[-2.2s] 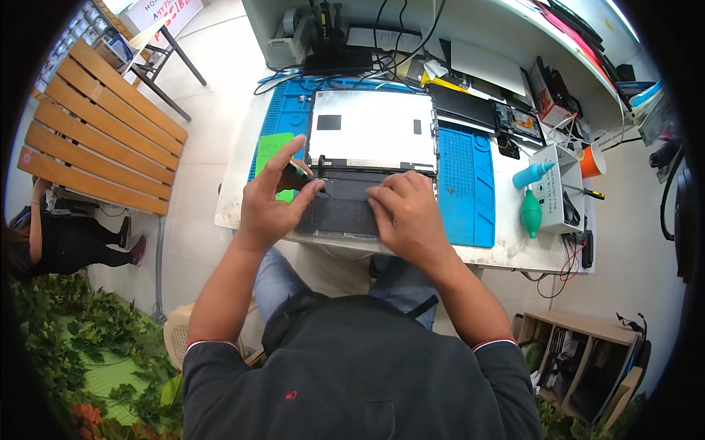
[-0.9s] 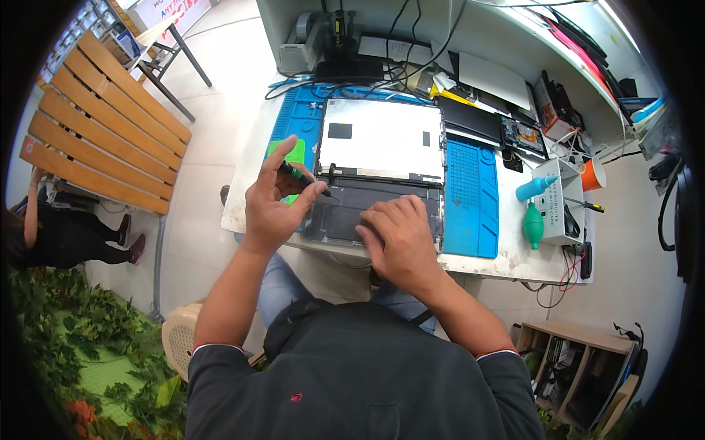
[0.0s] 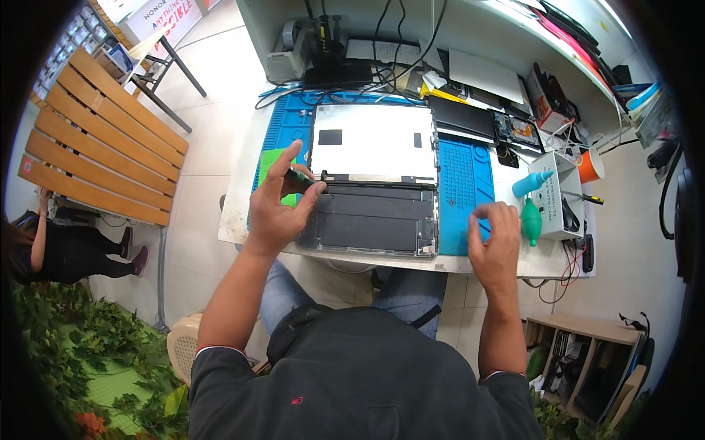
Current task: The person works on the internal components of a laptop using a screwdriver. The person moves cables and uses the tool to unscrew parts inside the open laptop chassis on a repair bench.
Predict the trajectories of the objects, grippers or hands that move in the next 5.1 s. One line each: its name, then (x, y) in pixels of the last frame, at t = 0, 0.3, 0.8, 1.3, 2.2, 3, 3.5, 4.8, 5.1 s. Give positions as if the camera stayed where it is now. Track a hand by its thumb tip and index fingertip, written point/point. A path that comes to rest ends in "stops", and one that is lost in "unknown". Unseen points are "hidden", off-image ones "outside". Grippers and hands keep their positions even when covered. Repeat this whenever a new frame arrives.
left hand: (319, 188)/(297, 141) (320, 187)/(299, 140) (319, 186)/(299, 137) (308, 185)/(292, 141) (306, 181)/(289, 136) (303, 187)/(284, 142) (303, 186)/(281, 141) (311, 179)/(287, 133) (315, 183)/(296, 137)
right hand: (473, 220)/(477, 217) (485, 232)/(488, 229) (481, 237)/(483, 233) (483, 234)/(486, 232) (499, 216)/(501, 215) (495, 194)/(496, 192) (482, 164)/(483, 165) (493, 161)/(489, 154) (479, 169)/(475, 160)

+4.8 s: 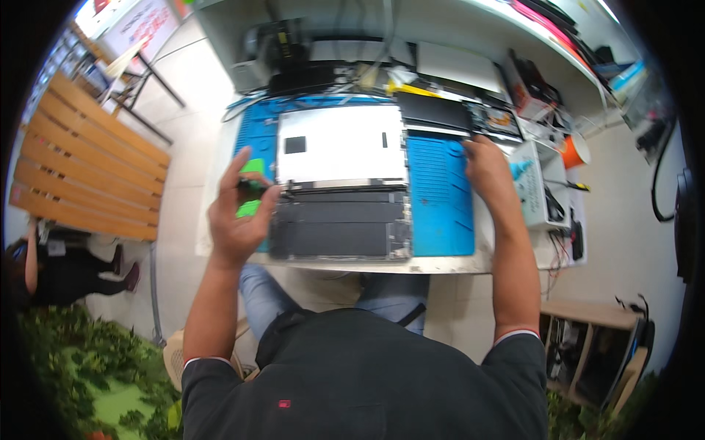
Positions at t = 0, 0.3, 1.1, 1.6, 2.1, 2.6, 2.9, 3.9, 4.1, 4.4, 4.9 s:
green and black precision screwdriver: (253, 185) (258, 187) (264, 193) (269, 183) (267, 184) (255, 188) (263, 187) (243, 195) (242, 196) (236, 194) (241, 192)
left hand: (276, 190)/(247, 148) (281, 194)/(256, 151) (287, 202)/(263, 159) (290, 195)/(270, 147) (286, 194)/(264, 148) (270, 196)/(252, 153) (273, 198)/(266, 153) (262, 204)/(213, 163) (260, 205)/(212, 165) (254, 205)/(211, 164) (265, 204)/(214, 162)
right hand: (470, 154)/(466, 147) (452, 165)/(447, 156) (405, 215)/(397, 203) (416, 222)/(408, 210) (427, 232)/(420, 221) (421, 252)/(415, 241) (434, 264)/(434, 251) (425, 276)/(426, 259) (426, 277)/(427, 260) (423, 277)/(426, 261) (433, 277)/(432, 258)

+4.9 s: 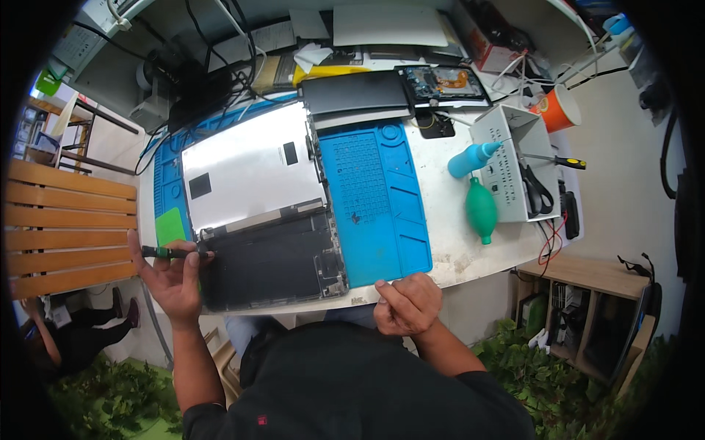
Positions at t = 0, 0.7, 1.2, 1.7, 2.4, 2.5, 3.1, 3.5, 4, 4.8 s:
green and black precision screwdriver: (165, 253) (164, 262) (161, 261) (184, 248) (181, 237) (181, 238) (192, 246) (194, 241) (197, 236) (180, 234)
left hand: (190, 257)/(133, 232) (188, 264)/(129, 238) (188, 263)/(125, 237) (208, 256)/(155, 221) (206, 244)/(154, 213) (208, 244)/(155, 214) (216, 250)/(192, 219) (208, 248)/(197, 216) (210, 248)/(197, 213) (209, 242)/(158, 207)
right hand: (389, 296)/(380, 281) (361, 223)/(362, 213) (363, 223)/(364, 208) (327, 292)/(320, 290) (336, 289)/(330, 286) (337, 289)/(331, 286) (281, 283)/(267, 269) (262, 273)/(250, 255) (260, 260)/(256, 244) (251, 253)/(248, 242)

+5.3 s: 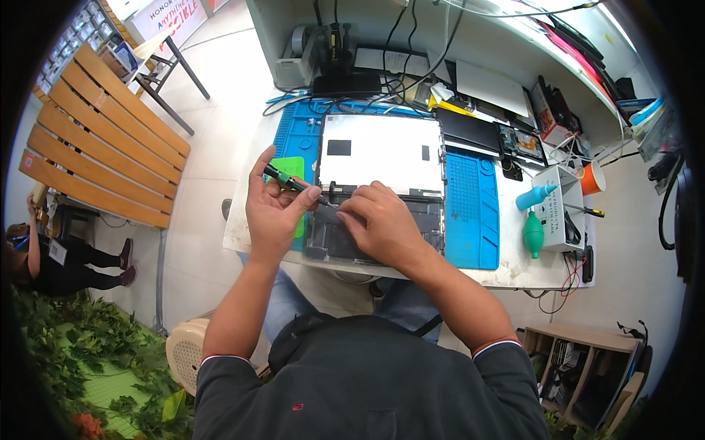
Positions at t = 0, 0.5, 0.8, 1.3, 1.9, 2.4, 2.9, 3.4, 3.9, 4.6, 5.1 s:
green and black precision screwdriver: (289, 181) (291, 187) (293, 185) (280, 185) (277, 188) (290, 186) (293, 185) (290, 186) (291, 186) (301, 193) hidden
left hand: (315, 189)/(274, 148) (314, 198)/(276, 153) (310, 195)/(275, 153) (301, 195)/(270, 154) (298, 196)/(264, 155) (313, 197)/(276, 152) (315, 197)/(281, 152) (311, 200)/(278, 155) (313, 199)/(278, 154) (317, 207)/(302, 161) (316, 204)/(327, 172)
right hand: (344, 221)/(347, 212) (430, 197)/(437, 199) (475, 190)/(479, 189) (499, 165)/(497, 164) (494, 173)/(491, 172) (491, 175)/(487, 164) (484, 191)/(481, 180) (465, 229)/(461, 215) (446, 263)/(443, 250) stops

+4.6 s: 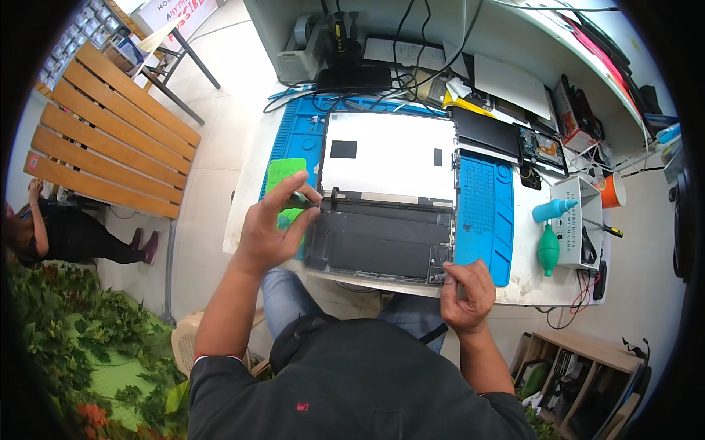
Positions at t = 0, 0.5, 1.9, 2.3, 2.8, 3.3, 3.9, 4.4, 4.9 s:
green and black precision screwdriver: (300, 200) hidden (307, 195) (306, 189) (275, 192) (236, 205) (231, 212) (277, 218) (300, 226)
left hand: (318, 213)/(299, 167) (317, 210)/(327, 179) (321, 207)/(325, 162) (320, 207)/(303, 151) (304, 208)/(261, 154) (261, 210)/(212, 168) (256, 216)/(205, 176) (284, 232)/(289, 204) (310, 243)/(319, 221)
right hand: (453, 276)/(448, 264) (450, 277)/(447, 266) (356, 245)/(355, 219) (351, 233)/(351, 216) (340, 226)/(345, 221) (512, 191)/(516, 191) (502, 176)/(502, 175) (430, 225)/(432, 209) (347, 235)/(352, 225)

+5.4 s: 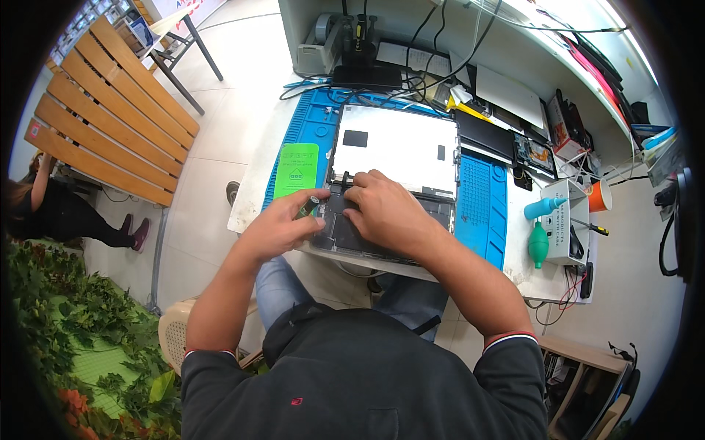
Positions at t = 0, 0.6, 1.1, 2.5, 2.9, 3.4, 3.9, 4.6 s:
green and black precision screwdriver: (310, 206) (305, 191) (307, 190) (303, 186) (303, 184) (308, 187) (311, 182) (303, 186)
left hand: (323, 222)/(329, 198) (318, 210)/(329, 195) (317, 211)/(329, 194) (318, 186)/(307, 150) (316, 184)/(306, 150) (320, 199)/(331, 155) (322, 199)/(329, 153) (315, 201)/(314, 150)

